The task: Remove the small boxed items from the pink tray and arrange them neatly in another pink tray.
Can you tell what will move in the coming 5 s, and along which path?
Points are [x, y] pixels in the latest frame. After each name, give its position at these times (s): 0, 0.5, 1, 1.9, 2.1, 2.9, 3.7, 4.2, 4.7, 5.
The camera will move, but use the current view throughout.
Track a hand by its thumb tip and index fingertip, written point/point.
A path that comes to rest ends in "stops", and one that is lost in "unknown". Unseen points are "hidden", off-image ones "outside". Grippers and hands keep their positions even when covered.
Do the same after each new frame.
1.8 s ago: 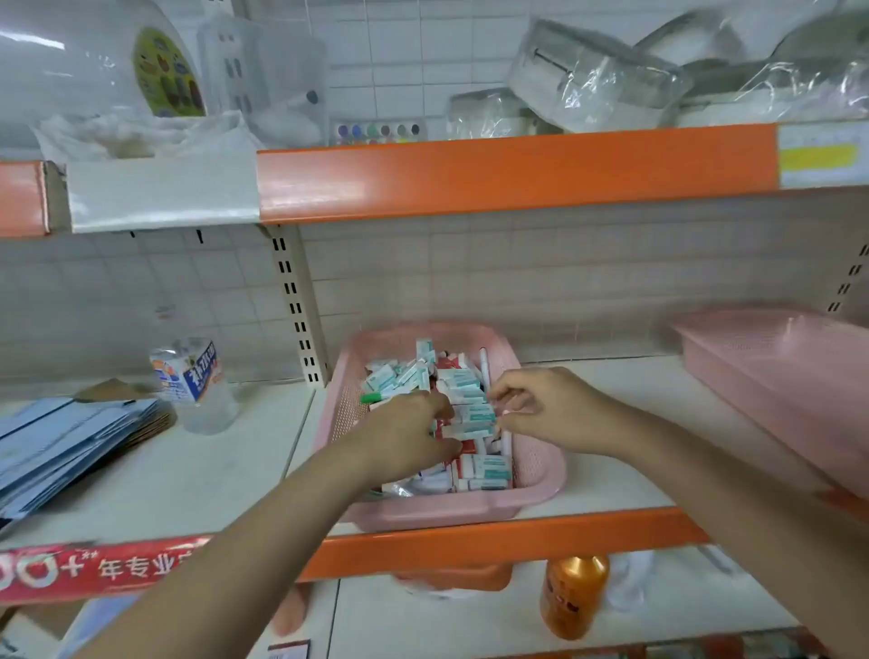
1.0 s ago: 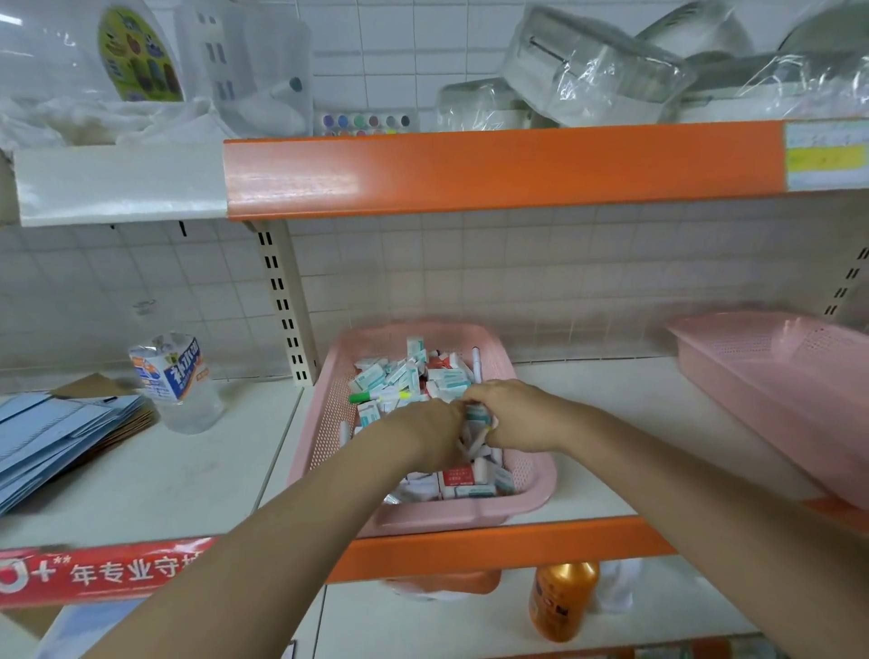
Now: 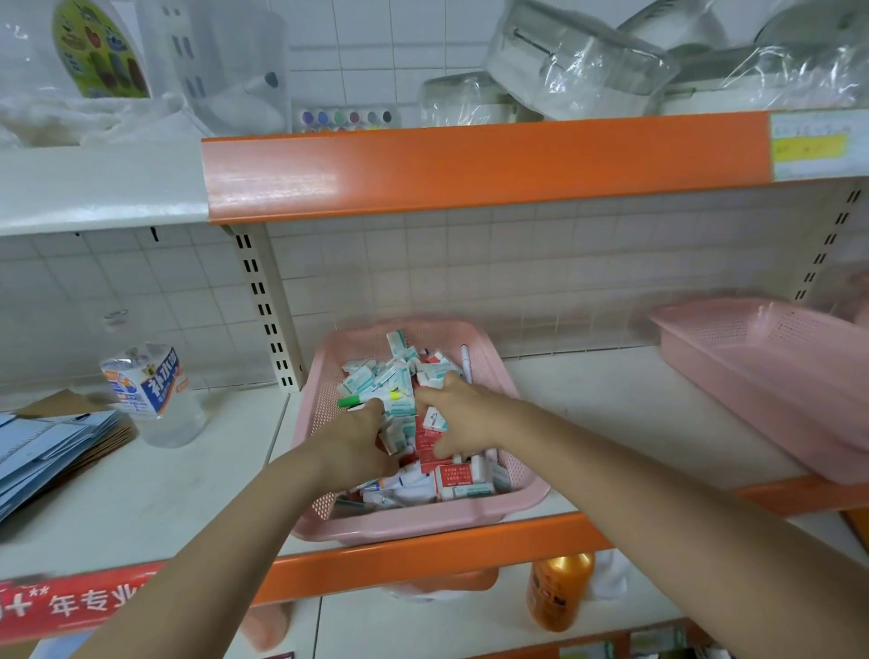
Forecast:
small red and white box: hidden hidden [450, 407] outside outside outside outside outside outside outside
small red and white box: hidden hidden [399, 402] [791, 389] outside outside outside outside outside outside
small teal and white box: hidden hidden [396, 382] [779, 370] outside outside outside outside outside outside
left hand: [401, 458]/[386, 431] [410, 459]/[399, 431] [419, 415]/[410, 394] [828, 406]/[803, 381] outside outside outside outside outside outside
right hand: [438, 449]/[419, 409] [445, 439]/[434, 411] [429, 420]/[436, 406] [868, 421]/[865, 411] outside outside outside outside outside outside

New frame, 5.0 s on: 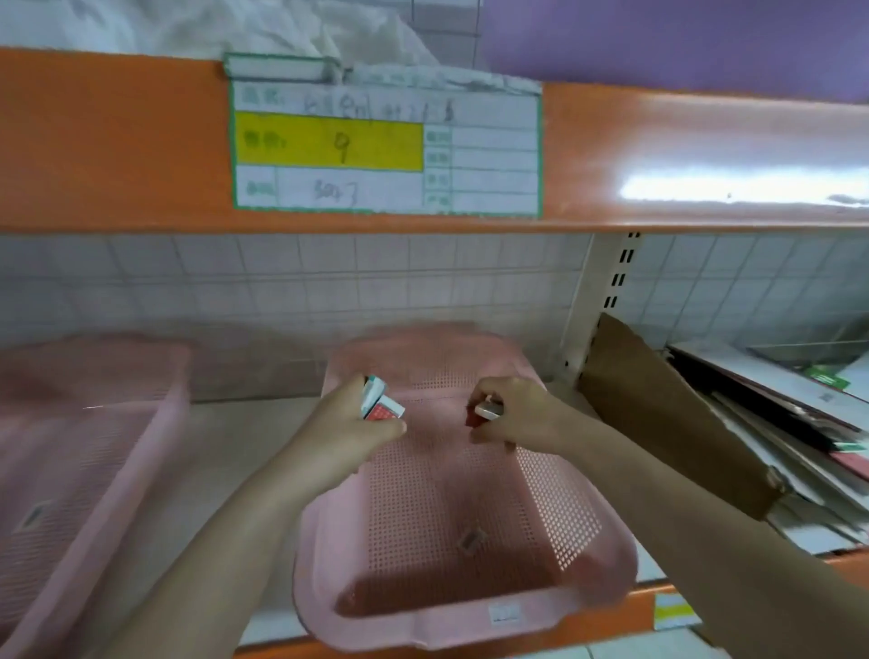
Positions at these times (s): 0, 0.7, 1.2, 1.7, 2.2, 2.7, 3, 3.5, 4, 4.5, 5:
small red and white box: [475, 419] [489, 429] [492, 442] [480, 398] [488, 391] stops
small teal and white box: [487, 409] [502, 416] [498, 429] [498, 428] [498, 426] [480, 449] [468, 440] [466, 436] [448, 448] [409, 411] [410, 403]
small red and white box: [384, 410] [416, 402] [409, 405] [405, 400] [416, 398] [401, 399] [396, 399] [390, 400] [378, 401] [358, 400] [367, 398]
small teal and white box: [371, 394] [402, 386] [396, 389] [393, 383] [404, 382] [390, 383] [384, 384] [378, 384] [366, 386] [343, 386] [355, 384]
left hand: [404, 417]/[388, 404] [430, 408]/[417, 397] [421, 415]/[409, 401] [416, 409]/[405, 395] [430, 405]/[421, 388] [415, 406]/[405, 390] [409, 406]/[401, 391] [403, 408]/[394, 392] [390, 410]/[382, 391] [369, 407]/[360, 390] [380, 405]/[372, 389]
right hand: [470, 438]/[469, 414] [491, 434]/[493, 423] [502, 450]/[493, 433] [492, 401]/[488, 394] [492, 424]/[502, 434] [462, 440]/[462, 437] [473, 445]/[463, 417] [459, 437]/[465, 423] [437, 442]/[444, 435] [413, 401]/[415, 404] [440, 401]/[423, 402]

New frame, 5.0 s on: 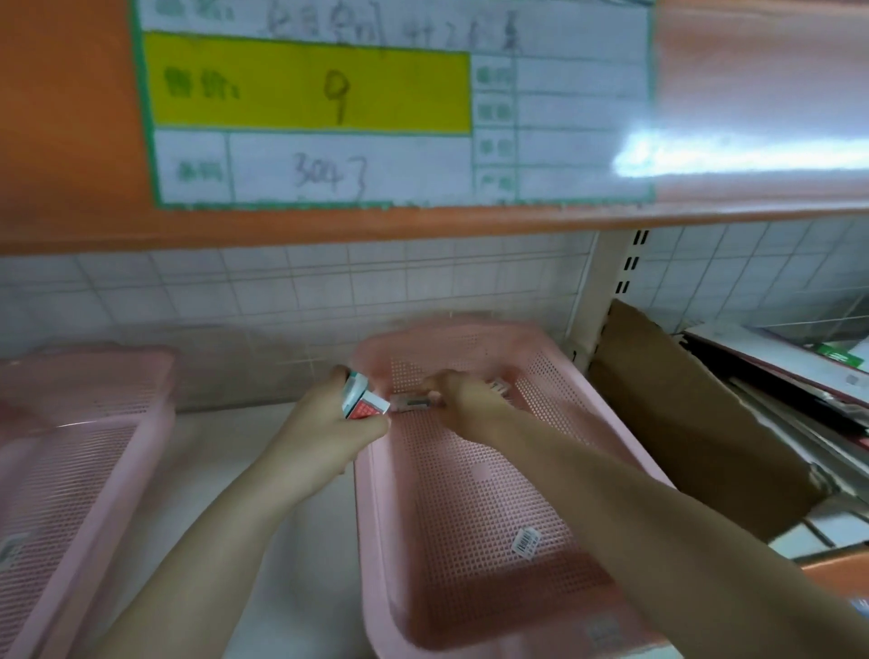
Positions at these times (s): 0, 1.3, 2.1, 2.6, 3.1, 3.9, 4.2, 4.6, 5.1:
small red and white box: [368, 406] [431, 396] [496, 446] [502, 441] [502, 411] hidden hidden hidden [506, 399]
small teal and white box: [353, 391] [403, 394] [404, 397] [401, 397] [401, 392] [423, 404] [431, 421] [430, 446] [421, 437]
left hand: [382, 413]/[373, 396] [439, 404]/[424, 387] [411, 395]/[412, 407] [407, 399]/[407, 410] [409, 393]/[413, 401] [423, 409]/[420, 415] [412, 412]/[416, 406] [390, 409]/[394, 413] [375, 412]/[379, 413]
right hand: [444, 401]/[427, 402] [435, 392]/[424, 383] [489, 449]/[483, 427] [494, 443]/[487, 435] [514, 409]/[497, 405] [441, 417]/[423, 392] [434, 423]/[445, 410] [453, 430]/[448, 427] [434, 436]/[436, 422]

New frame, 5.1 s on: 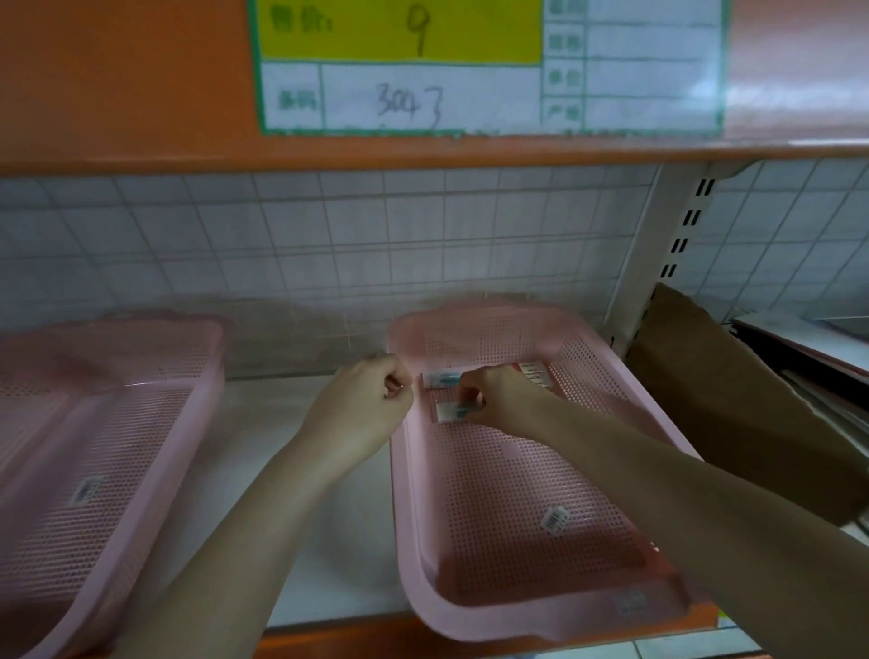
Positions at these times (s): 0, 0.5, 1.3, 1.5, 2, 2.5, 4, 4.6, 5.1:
small teal and white box: [452, 412] [439, 393] [442, 396] stops
left hand: [409, 384]/[414, 385] [406, 385]/[409, 381] [322, 408]/[321, 424] [250, 455]/[253, 470] outside outside outside outside outside
right hand: [465, 412]/[467, 400] [456, 394]/[453, 383] [424, 400]/[427, 394] [382, 435]/[383, 428] [180, 525]/[191, 508] outside outside outside outside

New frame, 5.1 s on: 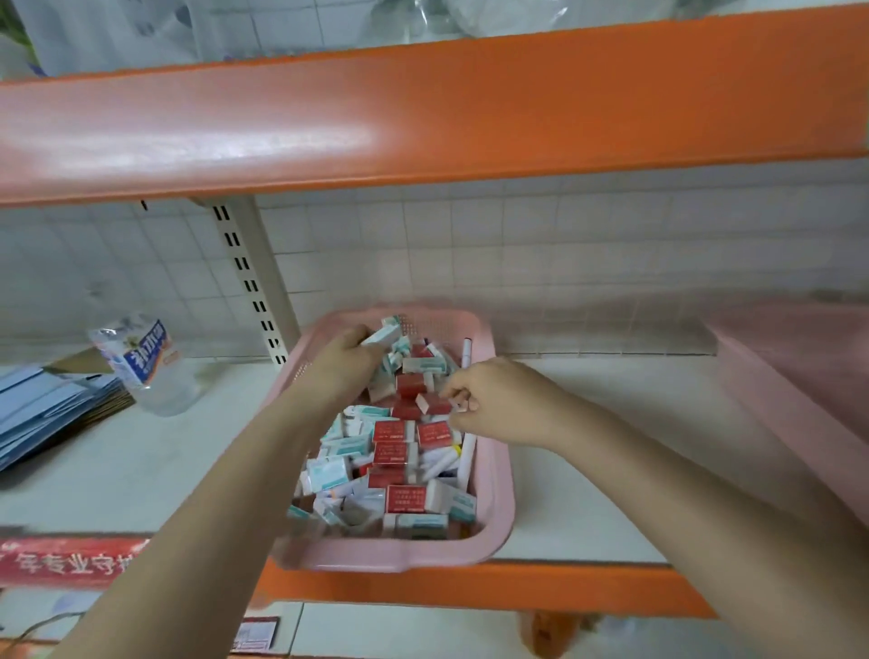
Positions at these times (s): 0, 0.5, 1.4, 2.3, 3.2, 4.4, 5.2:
small red and white box: [434, 404] [531, 402] [815, 398] outside outside outside outside
small red and white box: hidden hidden [794, 409] outside outside hidden hidden
small teal and white box: [383, 334] [455, 336] [630, 342] outside outside outside outside
small teal and white box: hidden hidden [619, 350] outside outside outside outside
left hand: [393, 340]/[395, 340] [385, 392]/[386, 368] [667, 360]/[623, 365] outside outside outside outside
right hand: [446, 415]/[442, 399] [438, 403]/[396, 378] [732, 397]/[721, 379] outside outside outside outside

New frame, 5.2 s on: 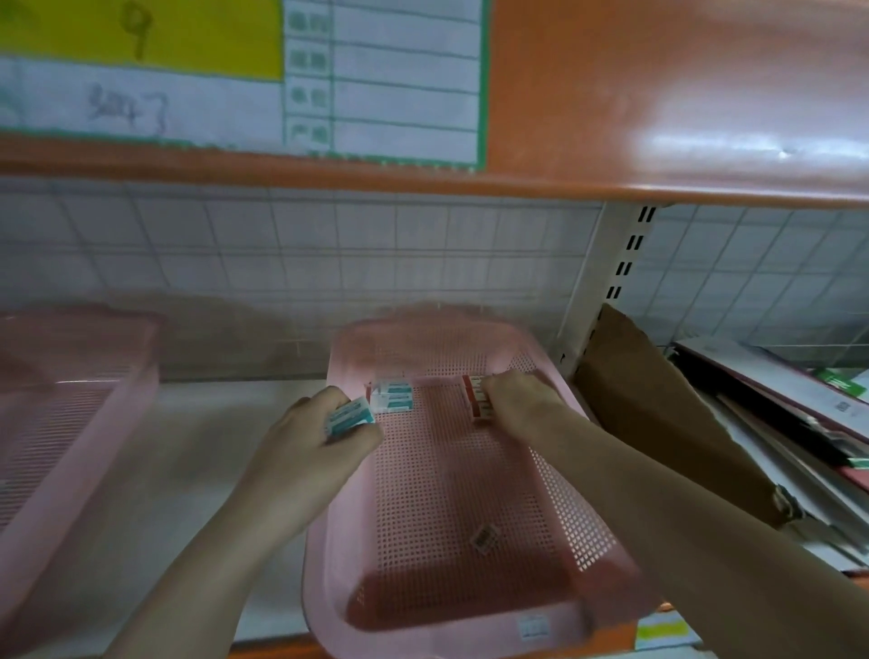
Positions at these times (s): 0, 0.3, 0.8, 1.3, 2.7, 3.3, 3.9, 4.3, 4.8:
small red and white box: hidden hidden [490, 459] [493, 459] hidden [490, 419] [490, 419] hidden hidden
small teal and white box: [349, 417] [353, 414] [373, 409] [370, 411] [408, 406] [402, 449] [390, 417] stops
small teal and white box: [344, 427] [349, 423] [368, 419] [365, 420] hidden [337, 383] [337, 389] [370, 401] [406, 450]
left hand: [379, 426]/[354, 433] [388, 417]/[362, 428] [404, 415]/[380, 424] [403, 415]/[378, 426] [392, 413]/[402, 391] [343, 379]/[364, 372] [335, 391]/[346, 358] [366, 400]/[370, 380] [357, 392]/[358, 392]
right hand: [493, 398]/[491, 400] [483, 407]/[483, 382] [486, 455]/[473, 443] [501, 469]/[492, 448] [421, 404]/[415, 396] [405, 452]/[410, 435] [397, 415]/[406, 401] [381, 421]/[375, 371] [414, 455]/[426, 441]

